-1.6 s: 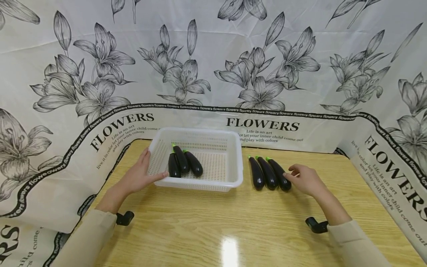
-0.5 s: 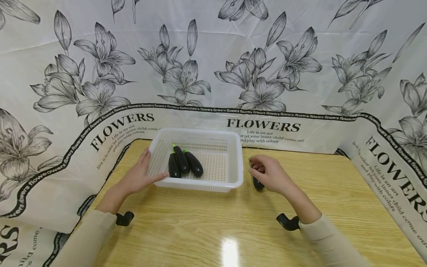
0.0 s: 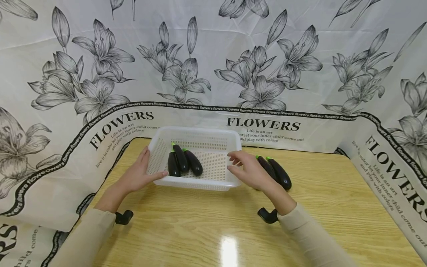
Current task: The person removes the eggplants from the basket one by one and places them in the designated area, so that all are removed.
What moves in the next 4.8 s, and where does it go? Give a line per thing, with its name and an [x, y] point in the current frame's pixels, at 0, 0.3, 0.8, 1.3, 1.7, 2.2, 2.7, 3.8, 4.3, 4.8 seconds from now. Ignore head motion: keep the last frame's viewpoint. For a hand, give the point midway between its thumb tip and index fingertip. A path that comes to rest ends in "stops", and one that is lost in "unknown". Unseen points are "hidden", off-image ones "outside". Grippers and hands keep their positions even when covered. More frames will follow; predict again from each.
dark purple eggplant: [194, 162] [194, 162] [194, 162] [192, 162] [192, 161] [193, 161] [197, 153] [213, 153] [221, 152] [229, 152]
right hand: [233, 161] [219, 161] [205, 158] [200, 157] [200, 160] [202, 163] [207, 158] [223, 157] [232, 155] [240, 155]

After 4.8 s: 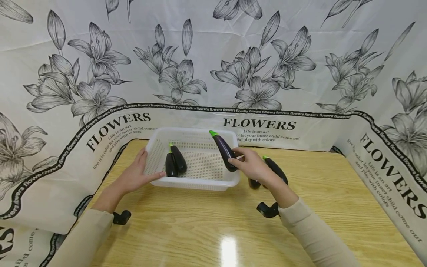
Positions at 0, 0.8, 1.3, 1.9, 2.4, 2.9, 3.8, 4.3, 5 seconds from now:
dark purple eggplant: [225, 151] [251, 160] [275, 162] [291, 167] [292, 170] [290, 172] stops
right hand: [236, 154] [263, 164] [285, 166] [301, 171] [303, 173] [301, 174] [301, 173] [303, 171] [273, 165]

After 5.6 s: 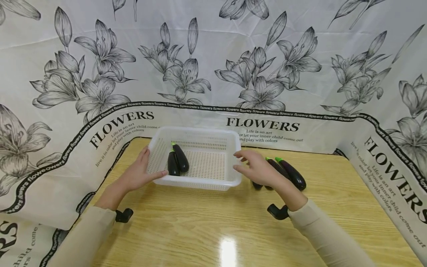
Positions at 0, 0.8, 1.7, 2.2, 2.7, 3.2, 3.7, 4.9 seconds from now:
dark purple eggplant: [181, 157] [181, 157] [181, 157] [180, 158] [180, 157] [186, 147] [195, 147] [225, 151]
right hand: [240, 160] [201, 155] [190, 148] [190, 155] [189, 160] [195, 151] [205, 150] [235, 153]

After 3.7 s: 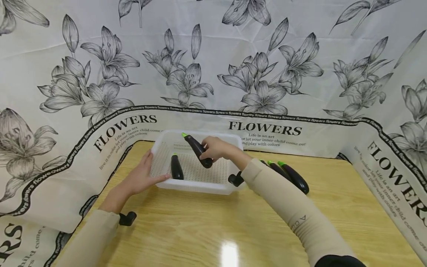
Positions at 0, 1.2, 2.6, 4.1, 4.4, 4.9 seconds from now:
dark purple eggplant: [197, 150] [228, 154] [275, 159] [307, 174] stops
right hand: [207, 153] [237, 156] [284, 161] [318, 175] stops

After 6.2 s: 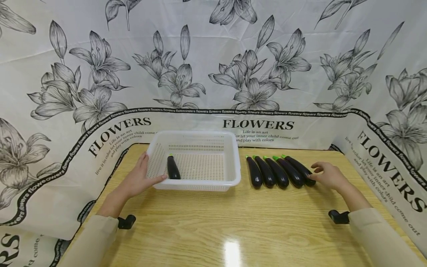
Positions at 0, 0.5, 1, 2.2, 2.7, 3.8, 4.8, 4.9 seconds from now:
right hand: [316, 171] [310, 168] [290, 165] [233, 163] [209, 162] [178, 170] [180, 168] [180, 167]

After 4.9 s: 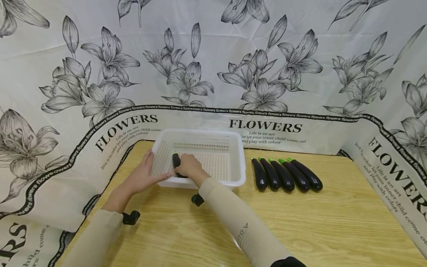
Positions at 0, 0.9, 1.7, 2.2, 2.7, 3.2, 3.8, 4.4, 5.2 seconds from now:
dark purple eggplant: [177, 164] [182, 161] [188, 160] [195, 156] [211, 154] [227, 152] [253, 155] [286, 156] [318, 164]
right hand: [185, 166] [191, 171] [198, 166] [204, 161] [220, 159] [235, 155] [260, 154] [294, 157] [328, 164]

